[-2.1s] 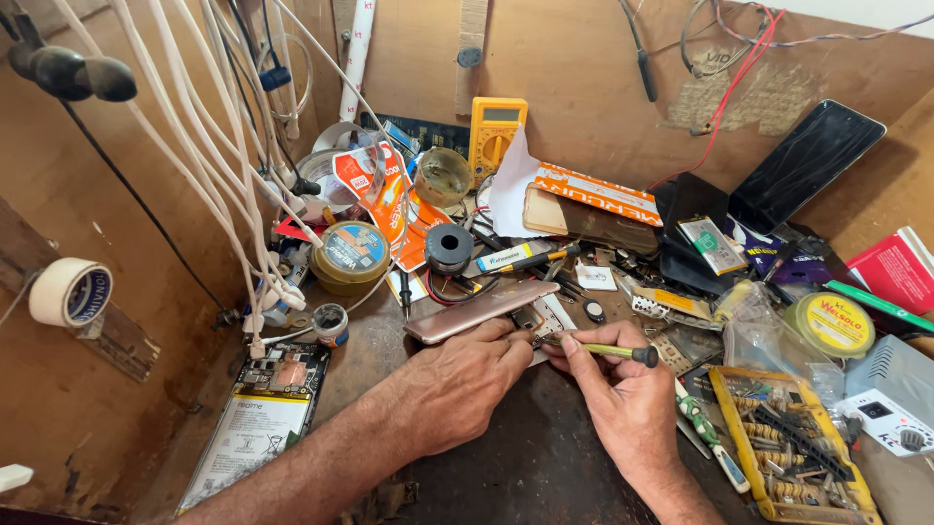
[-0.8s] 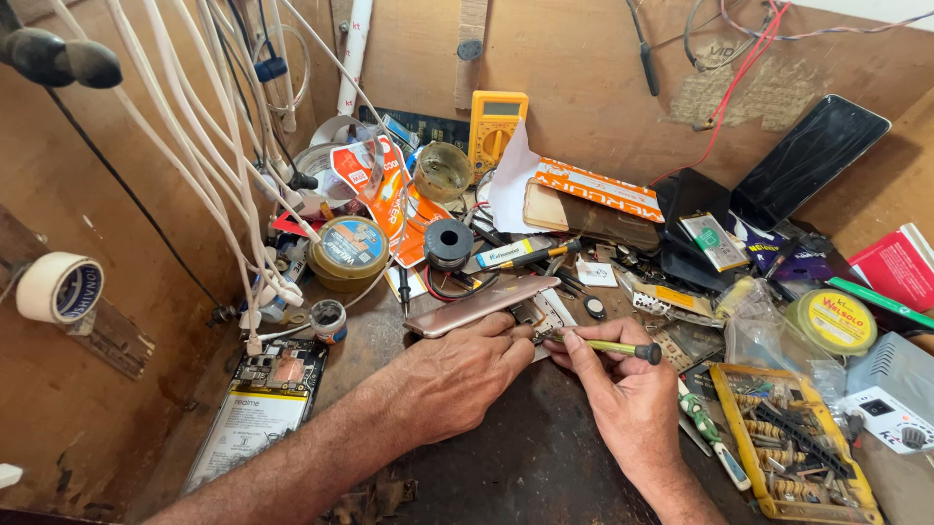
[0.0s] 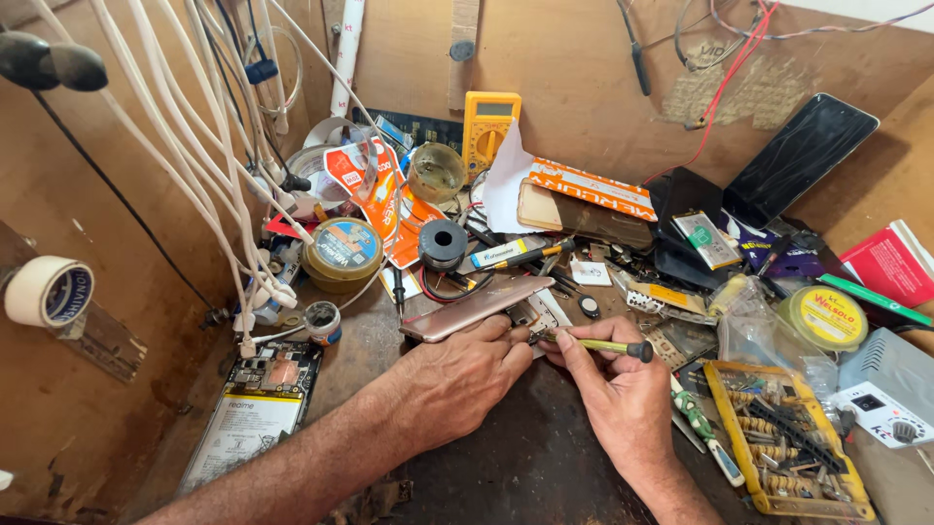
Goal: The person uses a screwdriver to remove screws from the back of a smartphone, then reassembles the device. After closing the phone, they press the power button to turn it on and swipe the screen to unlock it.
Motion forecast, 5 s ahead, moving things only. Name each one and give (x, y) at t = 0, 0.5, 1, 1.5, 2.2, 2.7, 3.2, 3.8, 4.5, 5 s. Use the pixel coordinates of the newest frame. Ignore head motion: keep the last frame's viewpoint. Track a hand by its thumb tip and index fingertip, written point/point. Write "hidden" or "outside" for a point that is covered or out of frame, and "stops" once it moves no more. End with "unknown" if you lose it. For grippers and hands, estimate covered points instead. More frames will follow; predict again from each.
yellow-green precision screwdriver with black cap: (603, 346) (604, 346) (603, 343) (606, 344) (605, 345) (607, 344) (604, 345) (641, 338) (661, 317) (604, 324)
left hand: (497, 380)/(509, 358) (498, 379)/(513, 356) (495, 379)/(515, 353) (494, 375)/(519, 342) (491, 378)/(517, 343) (489, 379)/(513, 349) (488, 381)/(514, 342) (488, 379)/(513, 343) (476, 384)/(497, 341) (475, 381)/(497, 336)
right hand: (566, 341)/(569, 336) (566, 338)/(568, 337) (567, 341)/(567, 337) (567, 340)/(570, 337) (568, 339)/(570, 338) (569, 340)/(570, 338) (567, 341)/(569, 339) (605, 326)/(608, 320) (624, 318)/(634, 316) (580, 351)/(596, 334)

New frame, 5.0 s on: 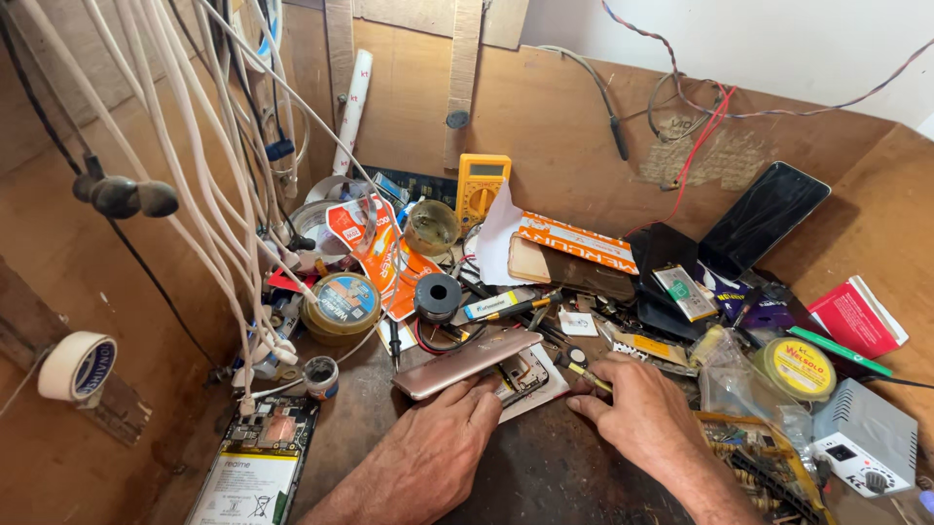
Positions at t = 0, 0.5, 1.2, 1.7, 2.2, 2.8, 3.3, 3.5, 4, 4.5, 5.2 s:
yellow-green precision screwdriver with black cap: (593, 379) (591, 375) (567, 396) (597, 391) (565, 394) (564, 398) (563, 400) (567, 398) (545, 368) (548, 364) (537, 378)
left hand: (471, 439)/(491, 394) (469, 435)/(486, 403) (470, 433)/(484, 417) (472, 431)/(483, 417) (471, 430)/(485, 412) (471, 431)/(485, 413) (471, 429)/(483, 413) (473, 431)/(485, 413) (468, 431)/(480, 412) (481, 416)/(493, 390) (507, 393)/(497, 375)
right hand: (570, 406)/(585, 388) (555, 387)/(563, 385) (553, 413)/(568, 389) (569, 403)/(588, 393) (543, 414)/(552, 398) (545, 413)/(566, 398) (552, 415)/(568, 400) (550, 408)/(567, 399) (527, 378)/(541, 378) (537, 384)/(538, 384) (523, 392)/(526, 392)

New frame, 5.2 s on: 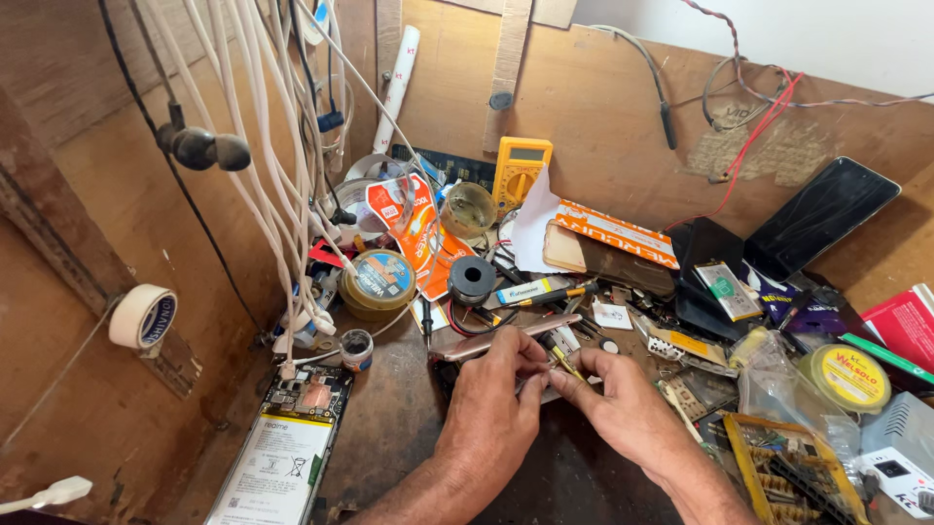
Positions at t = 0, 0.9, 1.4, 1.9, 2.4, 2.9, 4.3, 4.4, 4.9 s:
left hand: (541, 378)/(531, 359) (529, 363)/(513, 339) (532, 363)/(508, 338) (529, 363)/(507, 338) (526, 386)/(515, 346) (521, 382)/(516, 346) (527, 375)/(508, 348) (528, 376)/(509, 348) (533, 379)/(523, 344)
right hand: (554, 378)/(556, 379) (550, 362)/(545, 364) (555, 368)/(549, 368) (550, 368)/(546, 373) (563, 368)/(581, 370) (560, 371)/(578, 366) (560, 368)/(566, 358) stops

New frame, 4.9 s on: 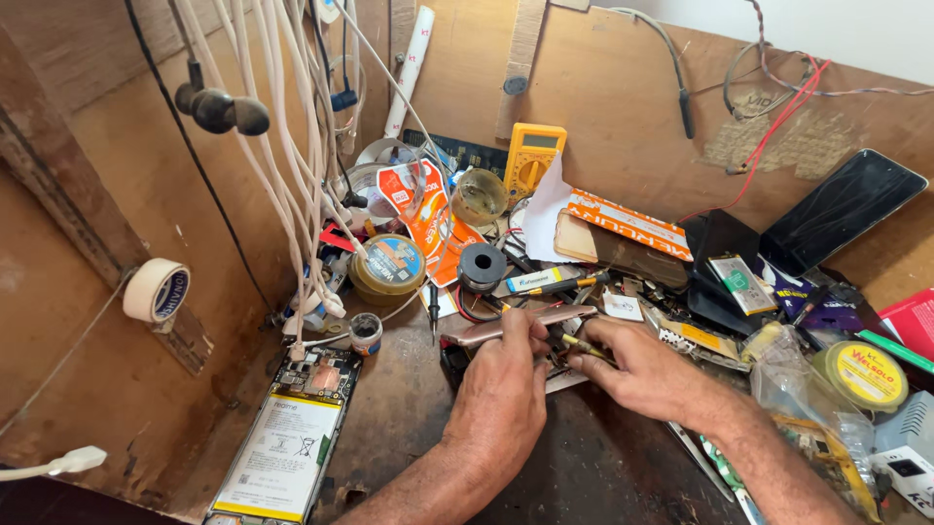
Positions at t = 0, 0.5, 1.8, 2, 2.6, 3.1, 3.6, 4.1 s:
right hand: (572, 363)/(578, 348) (569, 370)/(577, 355) (569, 360)/(558, 360) (573, 353)/(569, 360) (568, 360)/(585, 369) stops

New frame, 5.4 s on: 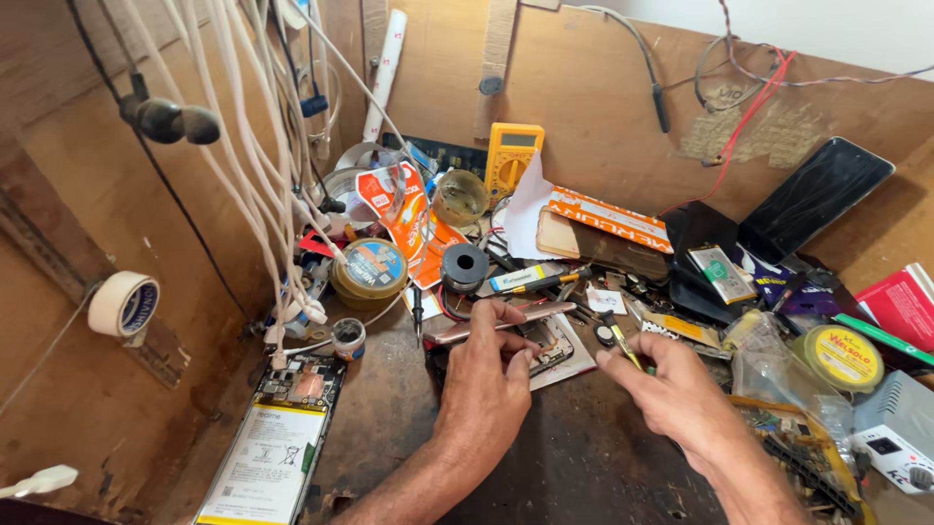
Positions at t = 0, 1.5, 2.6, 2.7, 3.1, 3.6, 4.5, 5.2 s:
yellow-green precision screwdriver with black cap: (625, 346) (716, 385) (658, 320) (658, 320) (638, 318) (704, 332) (647, 385) (714, 374)
rose-gold smartphone back cover: (501, 322) (506, 327) (504, 341) stops
left hand: (521, 356)/(512, 319) (529, 368)/(523, 351) (598, 398)/(599, 376) (596, 396)/(598, 376) (593, 387)/(593, 367) (603, 395)/(609, 380) (614, 386)/(599, 381) (621, 375)/(604, 378)
right hand: (601, 355)/(604, 368) (675, 403)/(720, 382) (642, 333)/(651, 325) (643, 336)/(648, 326) (626, 335)/(639, 326) (692, 339)/(686, 343) (630, 393)/(629, 381) (672, 391)/(712, 371)

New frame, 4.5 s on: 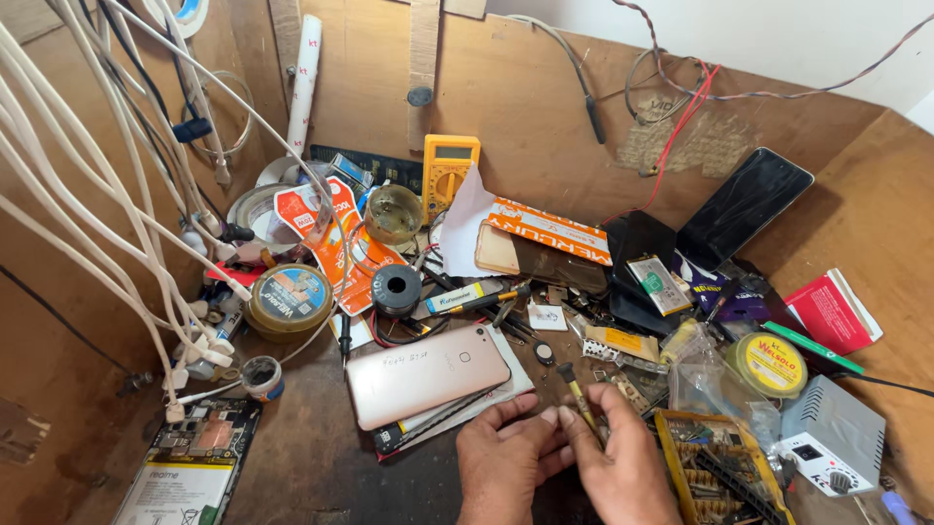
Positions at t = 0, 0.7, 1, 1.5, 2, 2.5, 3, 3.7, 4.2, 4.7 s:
yellow-green precision screwdriver with black cap: (582, 404) (646, 389) (662, 381) (631, 384) (649, 372) (649, 380) (644, 395) (642, 402) (637, 407) (641, 409)
left hand: (549, 408)/(536, 401) (554, 397)/(539, 400) (543, 401)/(537, 394) (547, 392)/(540, 390) (542, 385)/(543, 387) (543, 387)/(536, 387) (555, 400)/(536, 383) stops
right hand: (565, 414)/(565, 400) (606, 409)/(645, 385) (624, 399)/(662, 369) (605, 391)/(616, 386) (633, 376)/(611, 369) (648, 378)/(697, 345) (645, 395)/(709, 353) (640, 404)/(702, 361) (629, 407)/(687, 372) (622, 402)/(673, 374)

